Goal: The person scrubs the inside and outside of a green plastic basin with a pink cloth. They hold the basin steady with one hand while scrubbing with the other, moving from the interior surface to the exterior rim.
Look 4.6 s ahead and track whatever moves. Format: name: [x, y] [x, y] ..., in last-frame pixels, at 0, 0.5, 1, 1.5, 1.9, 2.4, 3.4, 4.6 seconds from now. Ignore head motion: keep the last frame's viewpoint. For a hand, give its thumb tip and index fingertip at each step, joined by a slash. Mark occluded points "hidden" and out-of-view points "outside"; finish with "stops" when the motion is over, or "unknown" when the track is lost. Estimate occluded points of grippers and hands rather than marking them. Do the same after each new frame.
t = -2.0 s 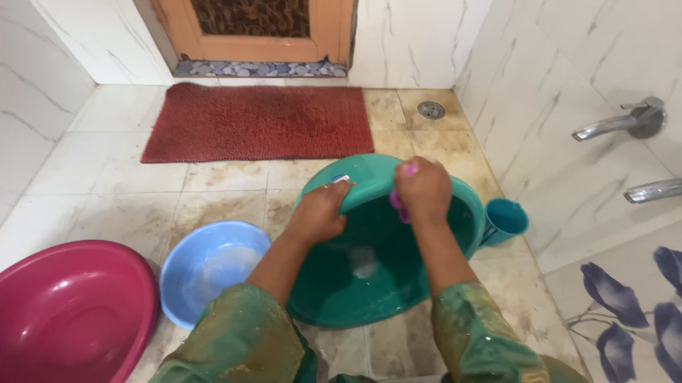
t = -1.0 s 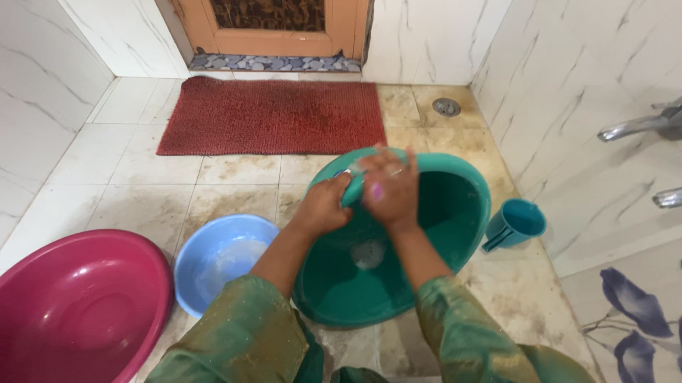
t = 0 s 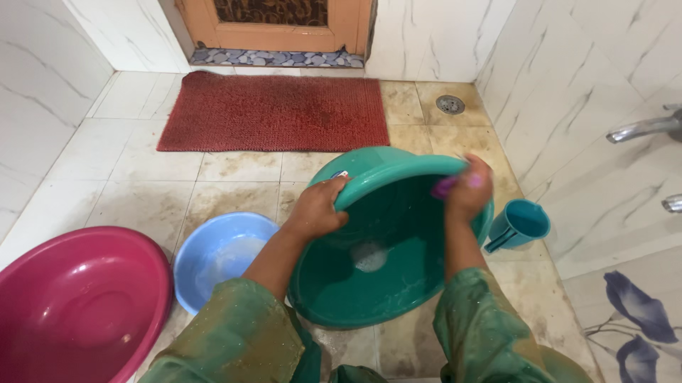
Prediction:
large green plastic basin: [389, 239] [385, 232] [368, 214] [387, 198] [402, 203] [406, 210] [386, 215] [399, 232]
pink cloth: [454, 186] [464, 193] [399, 268] [358, 257] [406, 246] [314, 244] [439, 277] [464, 263]
left hand: [343, 215]/[349, 178] [338, 205]/[337, 178] [299, 208]/[291, 192] [299, 223]/[290, 215] [306, 220]/[298, 215] [308, 226]/[300, 219] [294, 241]/[282, 241] [295, 244]/[282, 250]
right hand: [469, 170]/[469, 159] [512, 171]/[492, 174] [394, 228]/[405, 239] [347, 271]/[352, 249] [393, 251]/[403, 254] [316, 259]/[316, 245] [420, 282]/[423, 271] [438, 280]/[436, 264]

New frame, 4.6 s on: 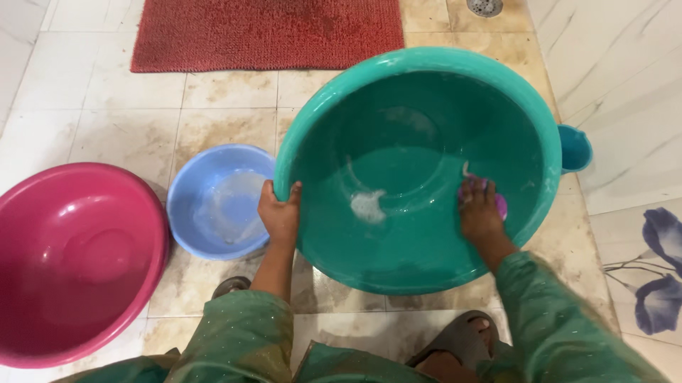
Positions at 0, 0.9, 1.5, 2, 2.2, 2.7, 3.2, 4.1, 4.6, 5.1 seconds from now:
large green plastic basin: [418, 170] [410, 159] [414, 156] [414, 161] [418, 154] [423, 161] [409, 159] [410, 163] [407, 162] [393, 151]
pink cloth: [485, 199] [326, 228] [313, 203] [417, 201] [312, 177] [369, 212] [440, 229] [444, 207] [457, 168] [308, 206]
right hand: [454, 216]/[453, 200] [341, 244]/[335, 225] [323, 230]/[319, 215] [398, 190]/[404, 175] [317, 203]/[313, 187] [368, 208]/[372, 186] [435, 245]/[413, 231] [425, 199]/[427, 182] [437, 186]/[434, 171] [311, 228]/[306, 217]

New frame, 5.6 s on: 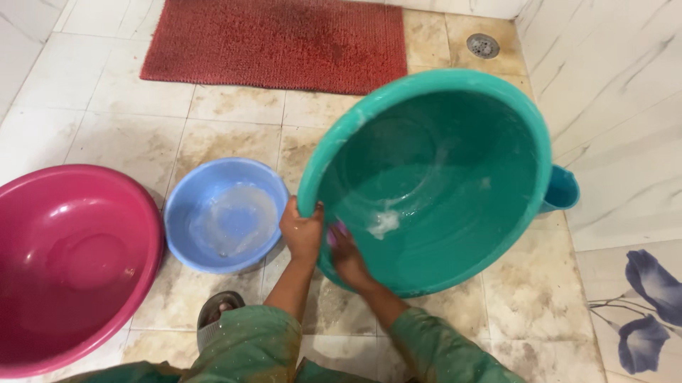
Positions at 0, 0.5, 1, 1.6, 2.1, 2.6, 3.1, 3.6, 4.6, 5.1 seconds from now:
large green plastic basin: [424, 183] [412, 186] [402, 182] [410, 180] [428, 165] [429, 162] [421, 173] [421, 174] [425, 173] [411, 187]
pink cloth: [336, 235] [445, 258] [409, 263] [438, 227] [322, 203] [401, 217] [459, 221] [328, 240] [431, 267] [402, 262]
left hand: [319, 202]/[308, 204] [311, 207]/[301, 206] [300, 203]/[288, 202] [300, 191]/[286, 190] [309, 191]/[297, 190] [314, 188]/[302, 188] [306, 194]/[295, 197] [313, 198]/[301, 196] [327, 189]/[306, 182] [307, 197]/[295, 199]
right hand: [344, 240]/[344, 222] [413, 263]/[417, 247] [398, 295]/[383, 257] [421, 231]/[420, 209] [327, 224]/[323, 206] [383, 208]/[388, 193] [439, 229]/[435, 211] [340, 256]/[337, 234] [417, 285]/[407, 256] [399, 264]/[389, 247]

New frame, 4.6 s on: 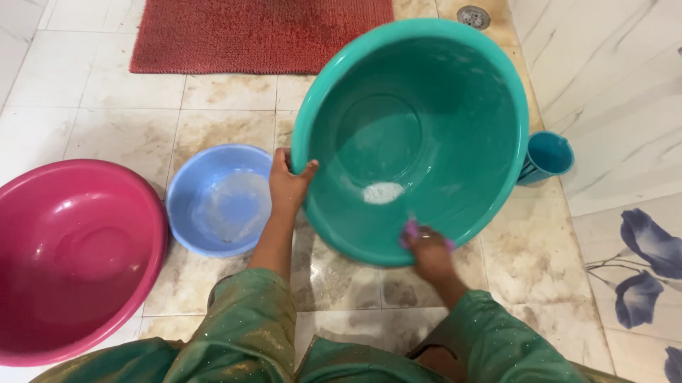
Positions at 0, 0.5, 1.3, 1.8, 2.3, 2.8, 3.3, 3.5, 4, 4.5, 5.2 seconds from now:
large green plastic basin: [410, 143] [397, 158] [406, 139] [410, 150] [409, 148] [399, 148] [389, 130] [390, 147] [416, 152] [409, 145] [389, 140]
pink cloth: [422, 236] [394, 234] [314, 191] [346, 215] [481, 171] [348, 235] [338, 218] [345, 237] [428, 176] [421, 189] [349, 225]
left hand: [315, 164]/[294, 159] [296, 173]/[284, 176] [302, 162]/[290, 162] [301, 165]/[282, 162] [302, 170]/[287, 175] [302, 176]/[288, 174] [310, 183]/[282, 175] [285, 173]/[271, 170] [300, 162]/[291, 159] [296, 162]/[284, 163] [286, 172]/[277, 172]
right hand: [409, 254]/[398, 227] [391, 235]/[380, 220] [318, 206]/[319, 189] [350, 219]/[346, 209] [455, 191]/[452, 177] [355, 261]/[348, 221] [329, 246]/[337, 212] [341, 256]/[333, 230] [411, 179]/[412, 166] [399, 193]/[390, 185] [347, 235]/[337, 220]

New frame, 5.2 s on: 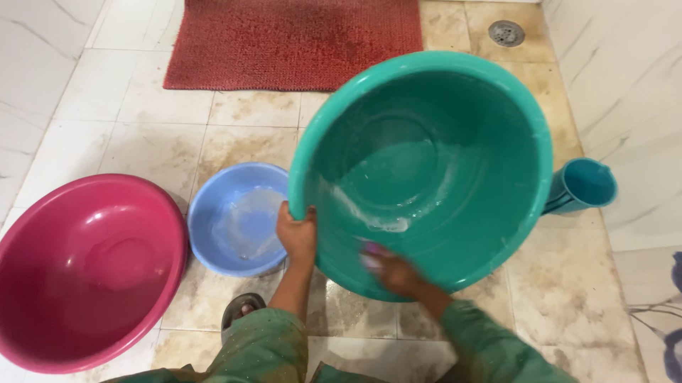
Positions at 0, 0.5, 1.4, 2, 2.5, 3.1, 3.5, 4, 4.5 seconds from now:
large green plastic basin: [420, 177] [447, 197] [439, 197] [452, 201] [441, 192] [430, 175] [433, 186] [430, 186] [423, 178]
pink cloth: [373, 256] [350, 252] [347, 252] [467, 222] [435, 238] [336, 235] [486, 240] [402, 276] [344, 234]
left hand: [312, 205]/[303, 204] [334, 209]/[320, 208] [338, 204]/[319, 200] [338, 197]/[322, 194] [327, 194]/[312, 194] [325, 199]/[311, 199] [331, 203]/[315, 202] [328, 212]/[318, 205] [333, 209]/[314, 203]
right hand: [371, 267]/[361, 250] [346, 276]/[356, 245] [330, 286]/[343, 240] [453, 227]/[449, 210] [423, 242]/[413, 231] [338, 253]/[333, 231] [464, 249]/[457, 234] [408, 301]/[391, 266] [333, 274]/[345, 229]

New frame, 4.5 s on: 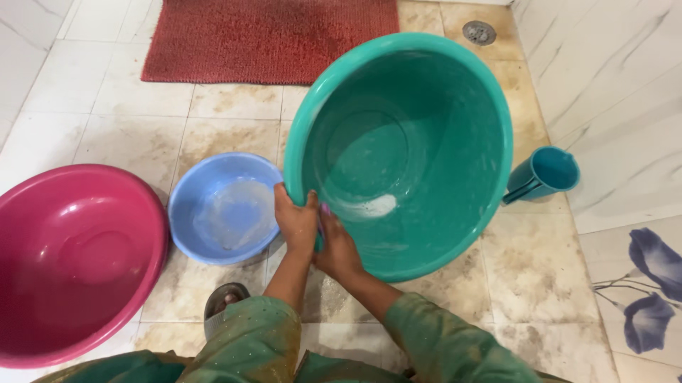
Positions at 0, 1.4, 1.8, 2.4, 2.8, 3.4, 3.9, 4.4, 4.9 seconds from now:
large green plastic basin: [399, 157] [442, 169] [418, 160] [417, 171] [414, 162] [389, 164] [403, 161] [401, 163] [411, 210]
pink cloth: [325, 216] [461, 194] [343, 225] [325, 232] [430, 245] [426, 247] [329, 221] [387, 252] [393, 264]
left hand: [312, 189]/[294, 184] [322, 175]/[309, 172] [311, 179]/[298, 175] [316, 189]/[302, 187] [317, 184]/[296, 175] [298, 188]/[280, 181] [313, 188]/[294, 182] [319, 177]/[294, 167] [311, 174]/[292, 161]
right hand: [315, 255]/[326, 211] [440, 205]/[437, 189] [351, 235]/[349, 219] [320, 246]/[327, 222] [417, 266]/[400, 242] [416, 258]/[401, 242] [317, 253]/[329, 213] [399, 277]/[377, 244] [397, 267]/[384, 258]

